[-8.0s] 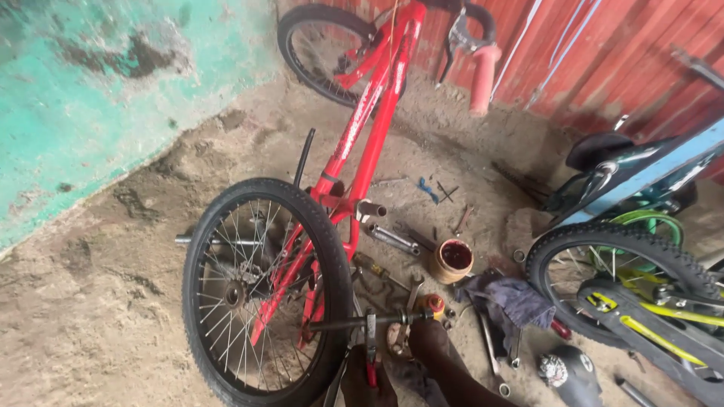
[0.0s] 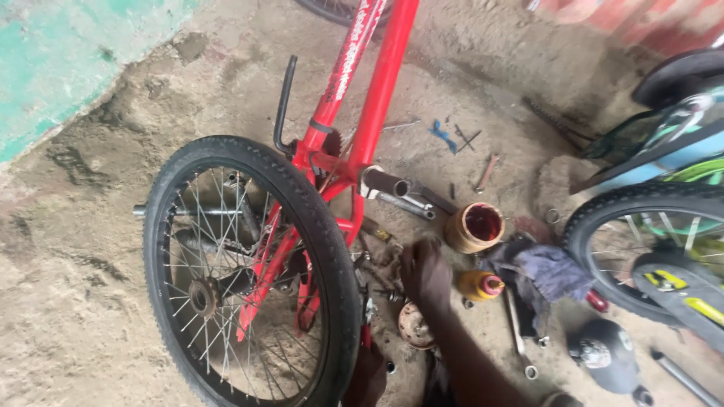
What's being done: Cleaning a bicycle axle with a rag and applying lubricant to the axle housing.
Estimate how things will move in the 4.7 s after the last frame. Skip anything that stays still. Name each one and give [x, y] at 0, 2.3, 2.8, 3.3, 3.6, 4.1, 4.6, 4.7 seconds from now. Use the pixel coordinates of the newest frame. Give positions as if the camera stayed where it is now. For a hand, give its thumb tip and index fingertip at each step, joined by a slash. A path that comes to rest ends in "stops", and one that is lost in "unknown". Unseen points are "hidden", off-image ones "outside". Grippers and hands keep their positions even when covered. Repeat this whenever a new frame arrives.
steel bicycle axle with nuts: hidden hidden hidden [381, 330] [385, 331] [412, 324] outside outside
red-handled pliers: [366, 326] hidden hidden [378, 365] [380, 368] [416, 368] outside outside
dark grey rag: [437, 382] [437, 382] [437, 382] [437, 382] [437, 382] [475, 364] [494, 327] [482, 341]
right hand: [402, 248]/[412, 255] [369, 311]/[374, 316] [354, 289]/[361, 289] [412, 293]/[416, 297] [456, 346]/[461, 345] [514, 365]/[516, 347] outside outside

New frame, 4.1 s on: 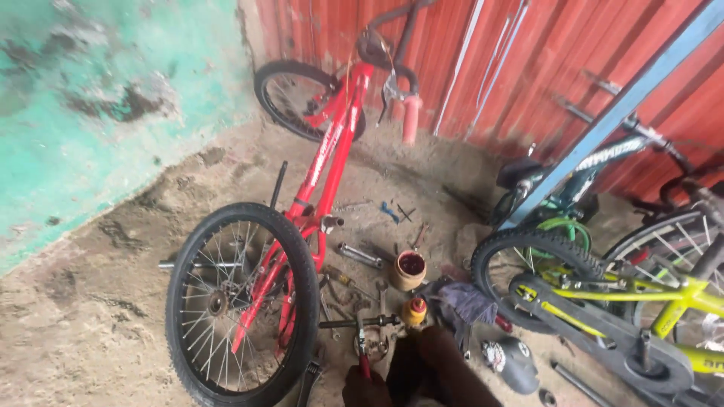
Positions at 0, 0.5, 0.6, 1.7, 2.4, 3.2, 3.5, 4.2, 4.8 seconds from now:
steel bicycle axle with nuts: [360, 322] [347, 276] [346, 278] [349, 300] [329, 297] [336, 302] [325, 295] [337, 297] [352, 308]
red-handled pliers: [363, 353] [362, 323] [361, 327] [356, 341] [339, 338] [340, 339] [328, 337] [341, 337] [346, 344]
dark grey rag: [409, 362] [382, 279] [377, 286] [389, 317] [385, 305] [399, 299] [412, 332] outside outside
left hand: [372, 367]/[370, 363] [369, 336]/[371, 340] [371, 341]/[374, 343] [365, 364]/[368, 371] [353, 348]/[351, 362] [354, 349]/[358, 364] [342, 347]/[350, 363] [355, 350]/[357, 355] [355, 359]/[356, 377]
right hand: [416, 331]/[421, 325] [403, 282]/[398, 280] [396, 298]/[384, 283] [395, 278]/[388, 292] [402, 276]/[398, 297] [413, 255]/[397, 276] [412, 310]/[406, 316] [393, 282]/[402, 309] [397, 322]/[402, 342]

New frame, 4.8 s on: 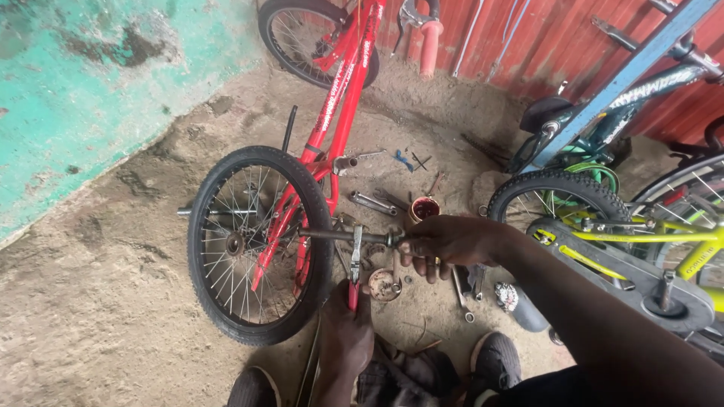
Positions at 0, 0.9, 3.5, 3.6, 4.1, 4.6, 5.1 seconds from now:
steel bicycle axle with nuts: [360, 236] [371, 255] hidden [368, 305] [345, 253] [307, 220] [310, 217]
red-handled pliers: [354, 272] [367, 278] hidden [367, 329] [358, 274] [324, 254] [323, 253]
long silver combination wrench: [395, 267] [395, 267] [395, 256] [389, 235] [389, 226] [367, 241] [355, 240]
left hand: [363, 286]/[364, 303] [365, 290]/[382, 296] unknown
right hand: [406, 248]/[410, 269] [452, 333]/[457, 324] [401, 273]/[400, 273] [400, 261]/[403, 261] [418, 243]/[411, 241] [400, 269]/[380, 243] [378, 273]/[363, 250]

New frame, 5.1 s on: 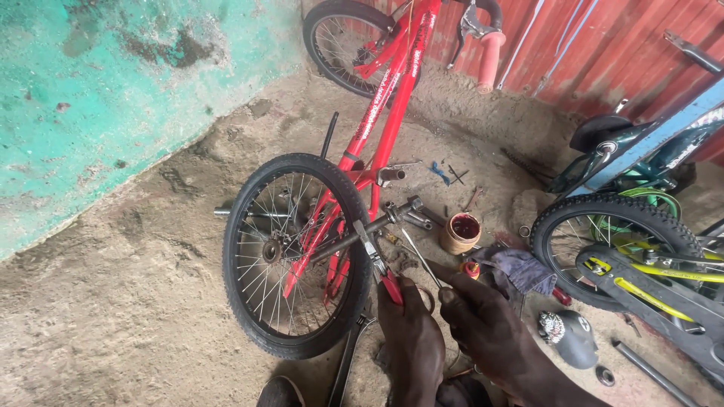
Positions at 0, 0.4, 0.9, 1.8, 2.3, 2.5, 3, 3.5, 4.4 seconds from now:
steel bicycle axle with nuts: [368, 228] [374, 228] [397, 225] [461, 241] [433, 299] [438, 316] [401, 330] [385, 329] [391, 328]
red-handled pliers: [381, 268] [388, 269] [403, 275] [418, 334] [410, 382] [410, 382] [410, 382] [410, 382] [414, 378]
long silver combination wrench: [421, 258] [422, 254] [442, 247] [512, 357] [470, 388] [463, 393] hidden hidden hidden
left hand: [401, 279]/[414, 292] [412, 284]/[422, 298] [438, 298]/[443, 295] [435, 352]/[433, 355] [437, 327]/[428, 315] [441, 337]/[421, 314] [406, 327]/[412, 327] [390, 337]/[395, 337] [389, 334]/[395, 336]
right hand: [444, 295]/[424, 267] [441, 290]/[425, 262] [457, 276]/[463, 300] [487, 234]/[468, 236] [446, 288]/[437, 290] [424, 317]/[424, 313] [474, 358]/[475, 364] [423, 350]/[418, 351] [414, 379]/[411, 387]

